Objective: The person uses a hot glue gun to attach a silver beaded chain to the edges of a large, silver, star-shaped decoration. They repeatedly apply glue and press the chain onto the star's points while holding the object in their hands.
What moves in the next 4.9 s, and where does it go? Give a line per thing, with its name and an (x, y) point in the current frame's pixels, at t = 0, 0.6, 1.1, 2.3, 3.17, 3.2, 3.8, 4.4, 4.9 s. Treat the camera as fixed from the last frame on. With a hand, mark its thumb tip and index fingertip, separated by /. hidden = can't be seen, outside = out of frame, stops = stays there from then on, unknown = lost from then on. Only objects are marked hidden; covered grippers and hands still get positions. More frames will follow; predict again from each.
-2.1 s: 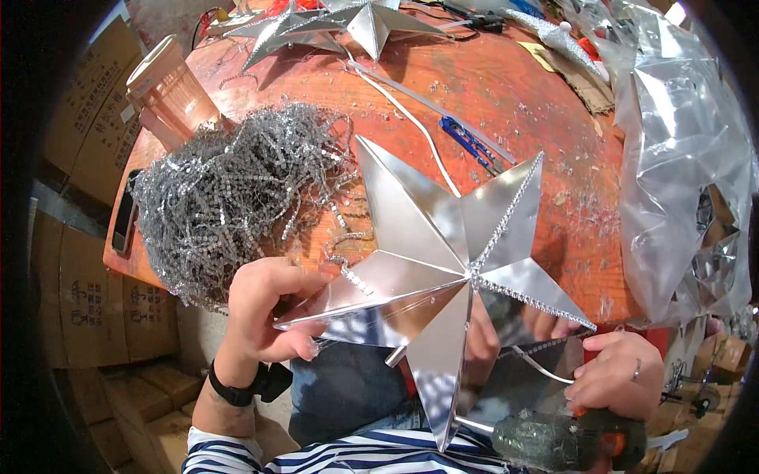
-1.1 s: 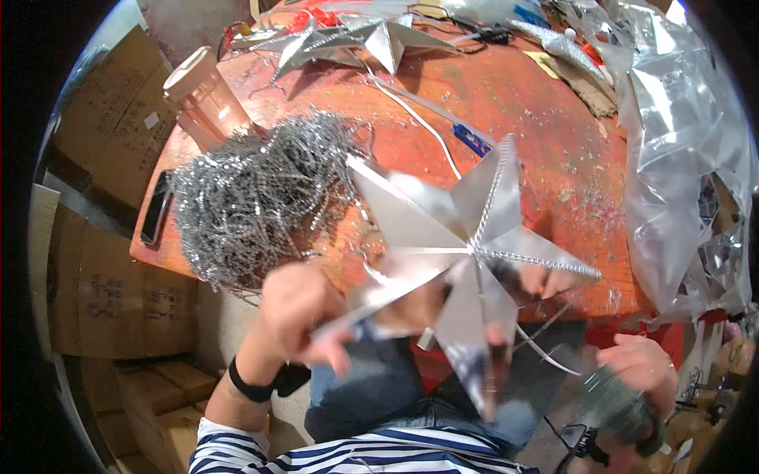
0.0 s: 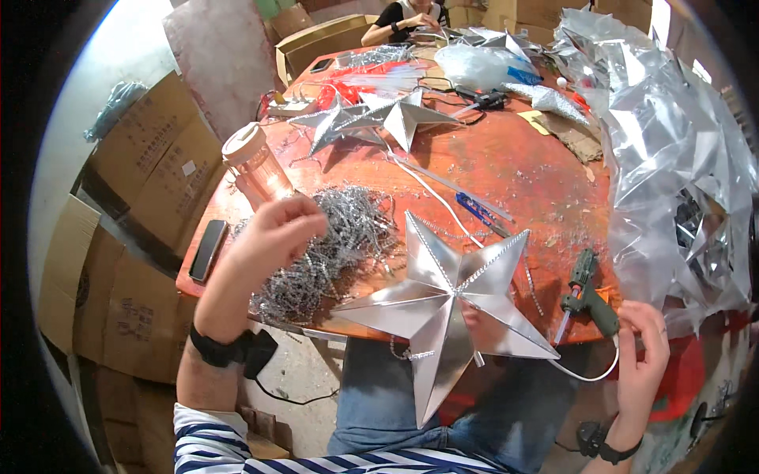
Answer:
short silver beaded chain: hidden (499, 118) (507, 417) (514, 400) (491, 356) (493, 353) (494, 345) stops
left hand: (324, 220)/(321, 229) outside/(446, 75) (504, 441)/(504, 423) (480, 390)/(503, 373) (440, 301)/(435, 299) (439, 299)/(431, 297) (450, 299)/(433, 289) (445, 302)/(427, 281) (447, 299)/(427, 276)
right hand: (625, 328)/(625, 316) (729, 322)/(700, 237) (577, 424)/(543, 435) (579, 392)/(575, 402) (549, 393)/(557, 388) (548, 390)/(558, 384) (551, 374)/(565, 366) (556, 373)/(569, 367) (558, 374)/(569, 367)

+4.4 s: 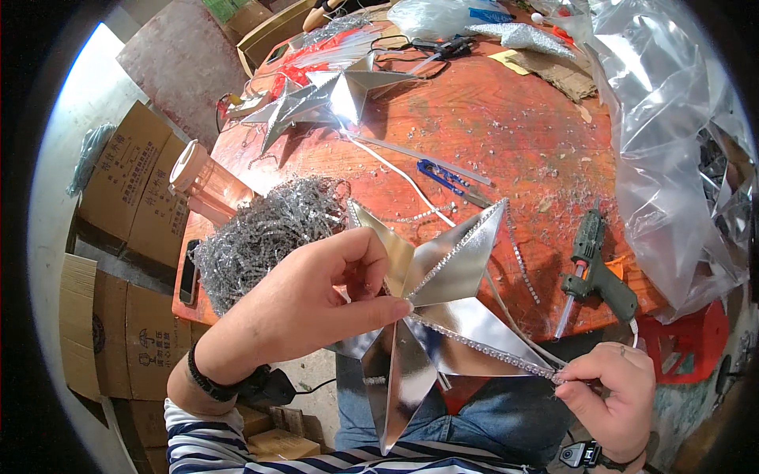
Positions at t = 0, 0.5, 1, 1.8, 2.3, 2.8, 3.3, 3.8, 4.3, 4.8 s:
large silver star decoration: (407, 308) (407, 308) (407, 308) (407, 308) (407, 308) (400, 311) (386, 324) (380, 317) stops
dark green hot glue gun: (592, 268) (592, 268) (592, 268) (592, 268) (592, 268) (607, 266) (621, 310) (607, 353) (515, 406) (480, 419)
short silver beaded chain: (480, 346) (478, 348) (467, 347) (473, 343) (475, 342) (481, 331) (469, 299) (454, 290) stops
left hand: (398, 311)/(369, 291) (399, 309)/(370, 284) (388, 305)/(363, 284) (386, 303)/(378, 275) (157, 235)/(203, 211) (259, 378)/(261, 295) (202, 421)/(261, 419) outside outside outside
right hand: (549, 389)/(568, 379) (551, 390)/(568, 379) (559, 375)/(568, 371) (556, 372)/(562, 369) (601, 333)/(623, 296) (621, 300)/(630, 258) (586, 351)/(600, 301) (558, 396)/(581, 333) (491, 434)/(503, 391) (496, 422)/(488, 404)

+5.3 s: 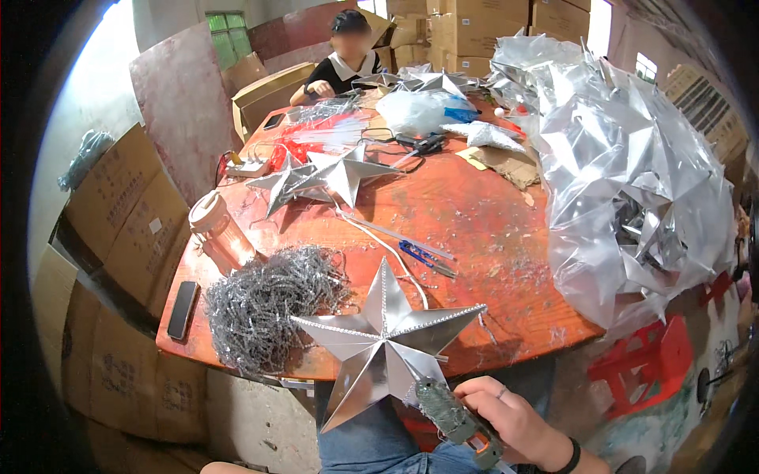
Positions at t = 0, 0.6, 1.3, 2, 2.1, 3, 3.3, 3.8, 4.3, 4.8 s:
dark green hot glue gun: (453, 418) (443, 422) (502, 372) (472, 346) (473, 348) (486, 370) (477, 355) (474, 348) (499, 371) (509, 385)
left hand: outside outside (269, 346)/(283, 344) (279, 330)/(281, 311) (279, 330)/(280, 311) (283, 325)/(281, 310) (281, 324)/(283, 309) stops
right hand: (464, 431)/(460, 406) (457, 438)/(458, 411) (512, 425)/(502, 364) (496, 393)/(502, 337) (490, 383)/(501, 338) (501, 370)/(510, 355) (488, 359)/(503, 342) (485, 350)/(505, 336) (523, 384)/(511, 356) (529, 386)/(519, 370)

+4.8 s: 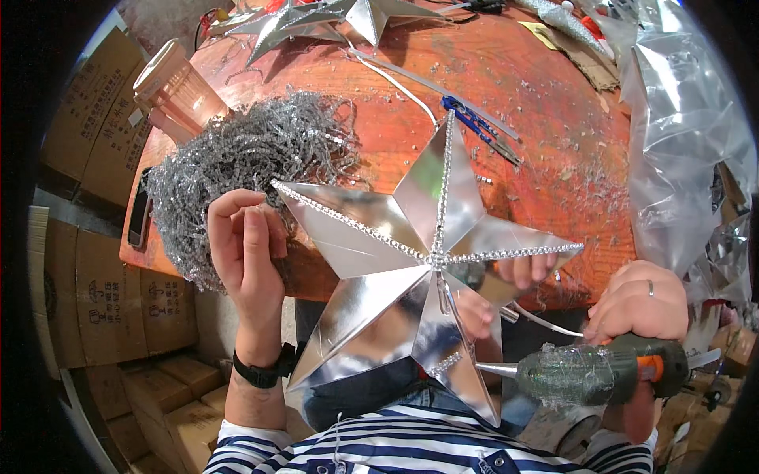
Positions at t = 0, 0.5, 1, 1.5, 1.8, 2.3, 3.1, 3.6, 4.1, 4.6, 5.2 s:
dark green hot glue gun: (596, 373) (610, 384) (597, 406) (589, 416) (648, 378) (599, 245) stops
short silver beaded chain: hidden hidden hidden hidden hidden hidden (431, 372) (440, 401) (457, 456) (489, 429) (496, 396)
left hand: (248, 209)/(259, 194) (249, 206)/(262, 197) (251, 203)/(263, 193) (242, 205)/(254, 193) (162, 255)/(175, 245) (383, 356)/(372, 319) (414, 389)/(402, 387) outside/(437, 457) outside/(446, 438) (391, 441)/(372, 412) (386, 335)/(391, 321)
right hand: (615, 378)/(596, 339) (614, 399)/(600, 358) (605, 400)/(599, 378) (600, 412)/(598, 382) (638, 389)/(633, 340) (622, 283)/(634, 258) (480, 455)/(471, 462) outside/(428, 425) (507, 469)/(516, 454) (566, 433)/(553, 433) (557, 427)/(549, 429)

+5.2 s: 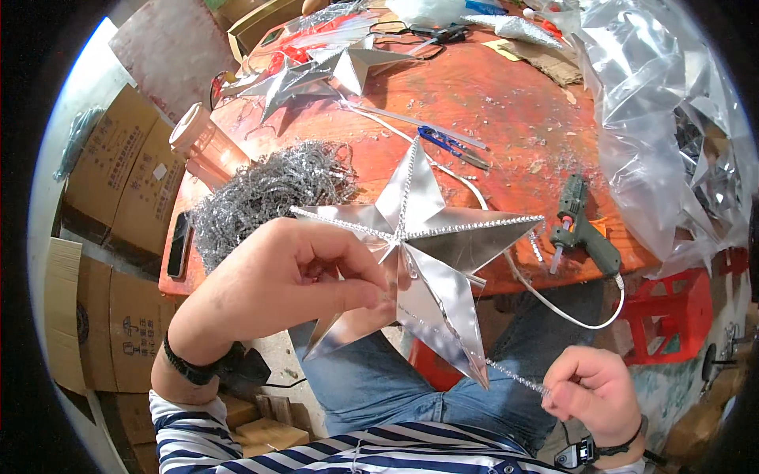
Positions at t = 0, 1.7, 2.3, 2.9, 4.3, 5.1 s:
short silver beaded chain: (474, 354) (448, 319) (448, 321) (448, 320) (442, 320) (445, 310)
left hand: (371, 300)/(377, 292) (375, 232)/(385, 209) (389, 242)/(382, 231) (390, 245)/(373, 233) (385, 244)/(377, 227) (387, 226)/(382, 224)
right hand: (552, 392)/(548, 397) (506, 419)/(515, 412) (510, 415)/(518, 407) (506, 415)/(516, 412) (496, 411)/(504, 411) (489, 398)/(502, 393)

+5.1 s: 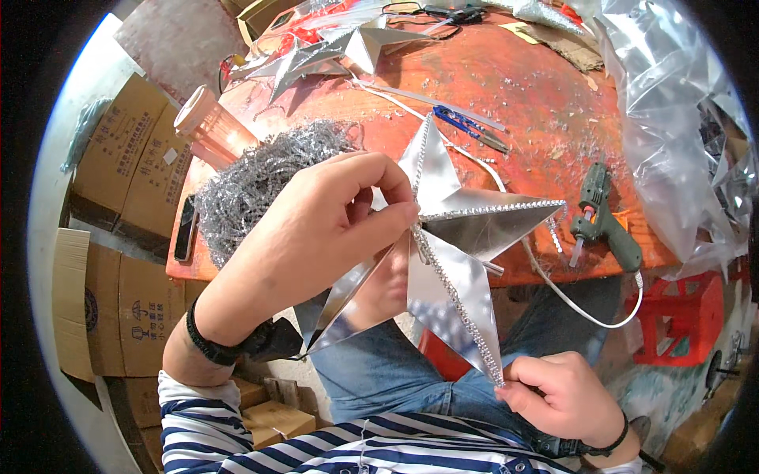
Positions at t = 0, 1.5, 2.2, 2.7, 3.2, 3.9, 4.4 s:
large silver star decoration: (417, 228) (431, 218) (437, 233) stops
dark green hot glue gun: (599, 217) (650, 218) (596, 262) (570, 280) (565, 279) (588, 355) (583, 389)
short silver beaded chain: (493, 209) (447, 157) stops
short silver beaded chain: (458, 301) (503, 219) (500, 225) stops
left hand: (398, 209)/(394, 207) (440, 325)/(435, 243) (282, 241)/(264, 212) (293, 231)/(283, 230) stops
right hand: (499, 397)/(512, 392) (621, 245)/(647, 210) (557, 294)/(588, 227) (554, 346)/(574, 251) (559, 295)/(580, 258) (593, 373)/(602, 321) (594, 357)/(593, 346)

